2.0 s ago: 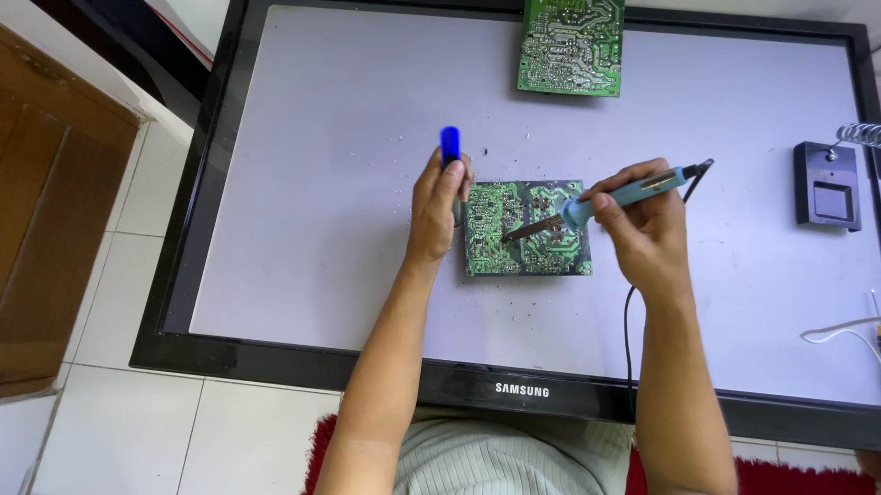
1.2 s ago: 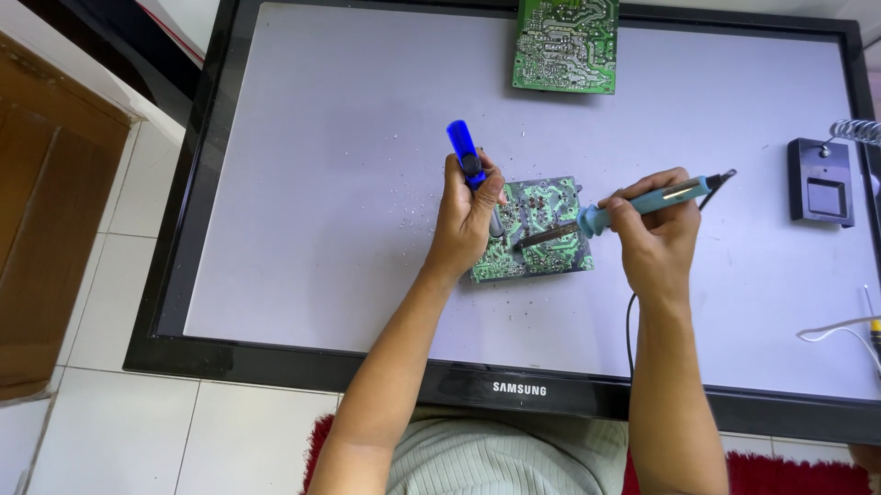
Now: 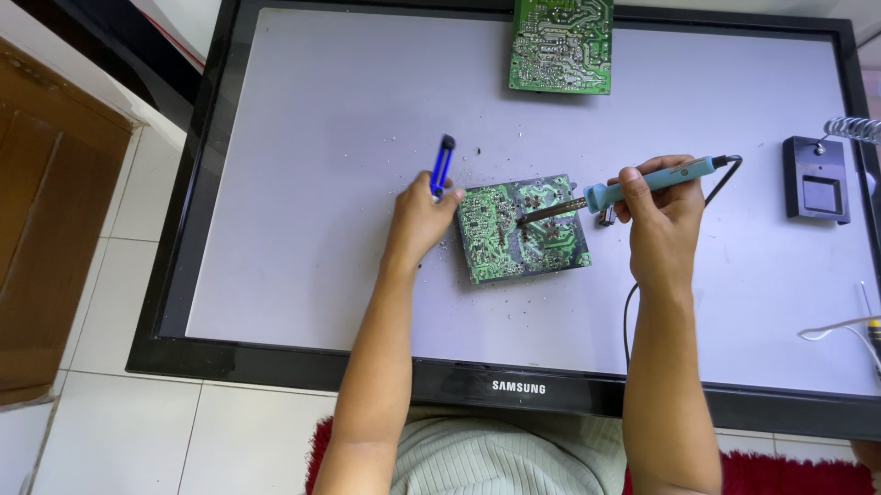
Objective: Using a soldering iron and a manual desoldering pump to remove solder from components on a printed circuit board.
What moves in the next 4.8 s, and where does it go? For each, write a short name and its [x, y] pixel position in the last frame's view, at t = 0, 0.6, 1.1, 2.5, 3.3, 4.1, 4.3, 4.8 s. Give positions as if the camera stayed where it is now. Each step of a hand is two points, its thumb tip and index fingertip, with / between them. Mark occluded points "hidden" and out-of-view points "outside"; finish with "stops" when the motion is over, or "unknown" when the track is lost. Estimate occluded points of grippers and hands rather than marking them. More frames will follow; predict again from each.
light blue soldering iron: [617, 191] [606, 198] [598, 205] [603, 211] [599, 218] [597, 249] [598, 243] [603, 226]
right hand: [629, 167]/[639, 169] [622, 174]/[632, 176] [617, 182]/[626, 185] [627, 191]/[633, 192] [611, 205]/[633, 202] [614, 235]/[633, 243] [615, 227]/[635, 237] [623, 204]/[642, 215]

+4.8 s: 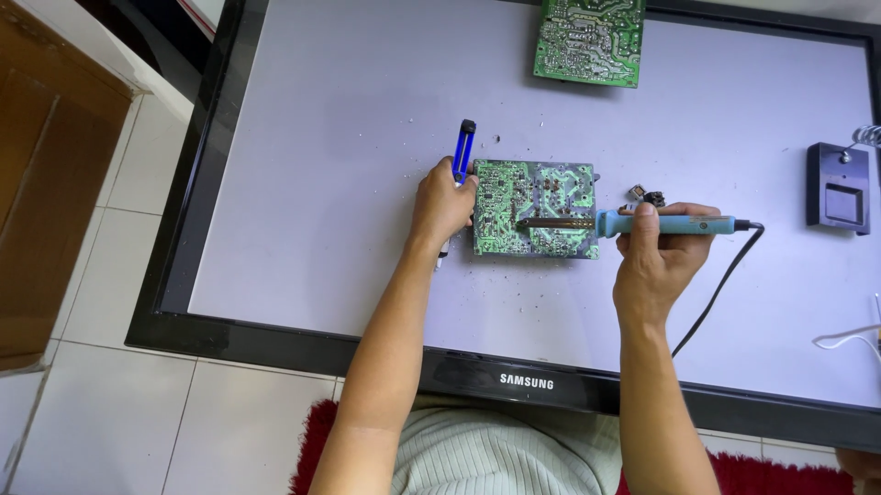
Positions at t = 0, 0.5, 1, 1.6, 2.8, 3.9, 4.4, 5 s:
light blue soldering iron: [625, 224] [616, 217] [599, 173] [574, 158] [576, 179] [605, 192] [605, 188] [620, 201]
blue and silver desoldering pump: [457, 187] [456, 189] [456, 189] [455, 189] [454, 189] [437, 168] [460, 152] [487, 164]
left hand: [473, 177]/[472, 172] [471, 184]/[470, 178] [472, 183]/[471, 179] [470, 182]/[470, 177] [473, 184]/[471, 176] [425, 139]/[453, 179] [463, 143]/[481, 147] [510, 163]/[505, 148]
right hand: [648, 203]/[667, 215] [634, 190]/[653, 200] [599, 148]/[622, 143] [568, 139]/[593, 134] [565, 177]/[577, 168] [604, 171]/[620, 181] [600, 169]/[621, 180] [626, 180]/[638, 185]

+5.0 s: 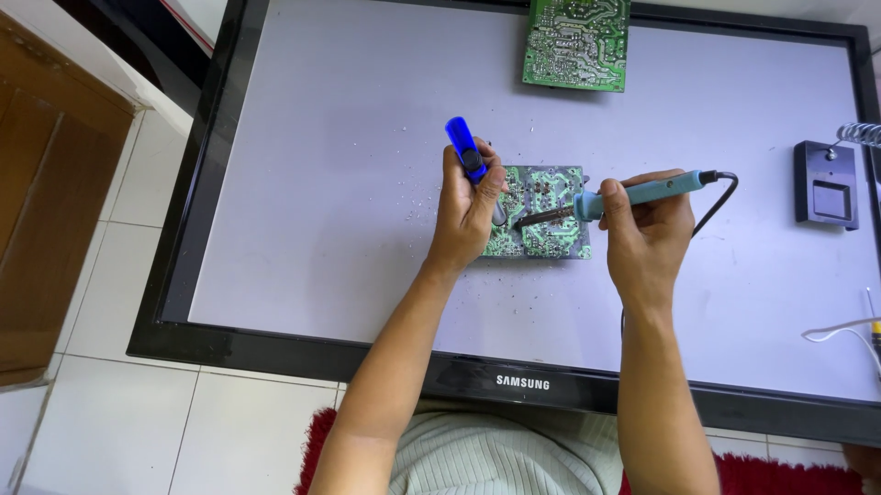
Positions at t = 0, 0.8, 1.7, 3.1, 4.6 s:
light blue soldering iron: [606, 202] [609, 206] [571, 184] [538, 192] [601, 209]
blue and silver desoldering pump: [475, 169] [438, 157] [446, 194] stops
left hand: [497, 168]/[493, 153] [459, 149]/[454, 139] [469, 188]/[461, 179] stops
right hand: [610, 181]/[622, 186] [621, 185]/[639, 184] [569, 173]/[587, 163] [526, 198]/[527, 177] [606, 183]/[619, 205]

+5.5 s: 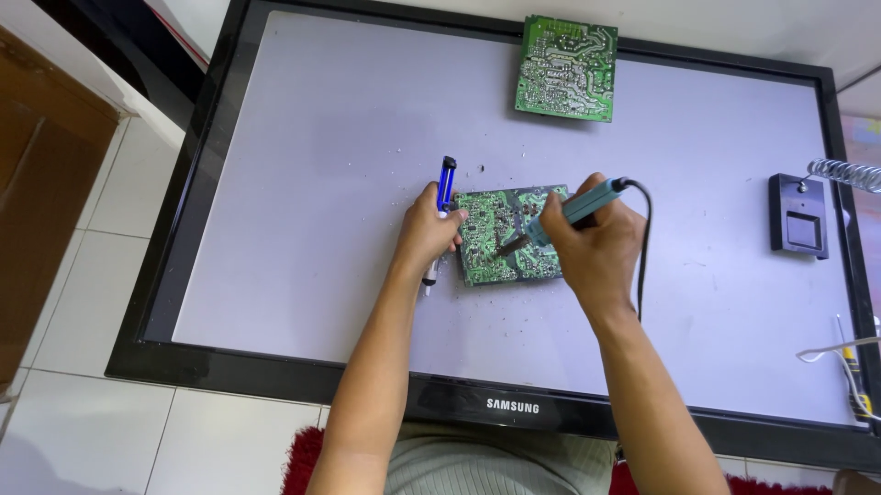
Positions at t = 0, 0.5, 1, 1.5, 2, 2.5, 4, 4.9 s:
light blue soldering iron: [555, 220] [568, 213] [562, 216] [562, 221] [587, 229] [598, 243] [591, 252] [618, 246]
blue and silver desoldering pump: [440, 219] [409, 185] [423, 203] [444, 189] [437, 188] [475, 199] [446, 187] [420, 219]
left hand: [462, 214]/[457, 199] [422, 163]/[421, 162] [399, 179]/[438, 213] [449, 177]/[472, 181] [452, 180]/[449, 168] [495, 198]/[488, 190] [454, 177]/[468, 187] [441, 234]/[431, 233]
right hand: [551, 197]/[567, 224] [574, 187]/[583, 211] [564, 189]/[578, 221] [561, 195]/[577, 225] [594, 208]/[602, 232] [599, 223]/[612, 242] [594, 237]/[597, 239] [625, 227]/[626, 234]

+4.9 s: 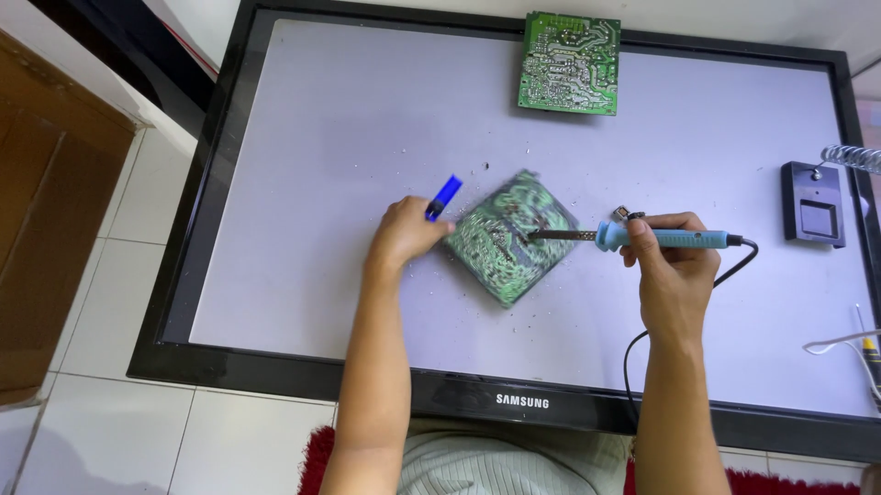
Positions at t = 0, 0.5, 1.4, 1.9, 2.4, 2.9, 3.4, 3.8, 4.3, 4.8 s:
light blue soldering iron: [626, 237] [626, 250] [614, 242] [611, 228] [582, 224] [591, 208] [590, 220] [588, 213] [614, 230] [618, 247]
blue and silver desoldering pump: [428, 216] [458, 205] [433, 207] [432, 205] [433, 206] [433, 207] [433, 205] [421, 194] [454, 173] [498, 187]
green circuit board with dark bands: [513, 238] [507, 232] [494, 231] stops
left hand: [449, 230]/[439, 230] [477, 214]/[466, 213] [446, 216]/[432, 187] [447, 223]/[433, 200] [446, 224]/[434, 202] [446, 224]/[434, 200] [447, 221]/[437, 200] [440, 200]/[415, 179] [477, 159]/[465, 153] [522, 188]/[512, 171]
right hand: [632, 218]/[634, 224] [633, 230]/[634, 239] [618, 226]/[621, 231] [602, 215]/[612, 221] [566, 225]/[580, 216] [577, 191]/[594, 202] [571, 224]/[581, 209] [578, 200]/[590, 207] [608, 218]/[618, 222] [614, 238]/[621, 235]

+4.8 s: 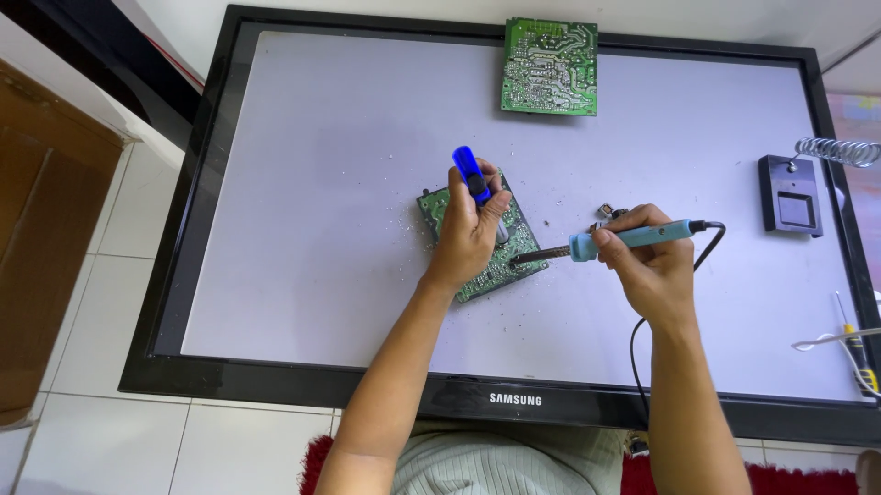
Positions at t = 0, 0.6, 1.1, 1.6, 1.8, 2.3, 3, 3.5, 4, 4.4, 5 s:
light blue soldering iron: [600, 245] [608, 239] [598, 238] [590, 238] [574, 246] [561, 229] [546, 197] [586, 204] [608, 211] [590, 226] [599, 231]
blue and silver desoldering pump: [480, 190] [493, 201] [396, 186] [399, 190] [407, 178] [395, 176] [417, 195] [417, 197] [415, 198] [407, 201] [411, 207]
left hand: [504, 190]/[494, 173] [519, 205]/[513, 191] [388, 169]/[413, 186] [385, 166]/[419, 191] [409, 167]/[430, 176] [416, 166]/[404, 163] [434, 205]/[420, 196] [432, 206]/[417, 198] [431, 207]/[415, 199] [428, 214]/[405, 206] [431, 222]/[405, 208]
right hand: [595, 236]/[602, 233] [607, 231]/[611, 229] [595, 232]/[602, 229] [581, 231]/[589, 227] [559, 247]/[569, 241] [551, 246]/[549, 236] [532, 203]/[544, 191] [576, 201]/[576, 193] [601, 192]/[608, 196] [587, 216]/[594, 217] [598, 214]/[603, 221]

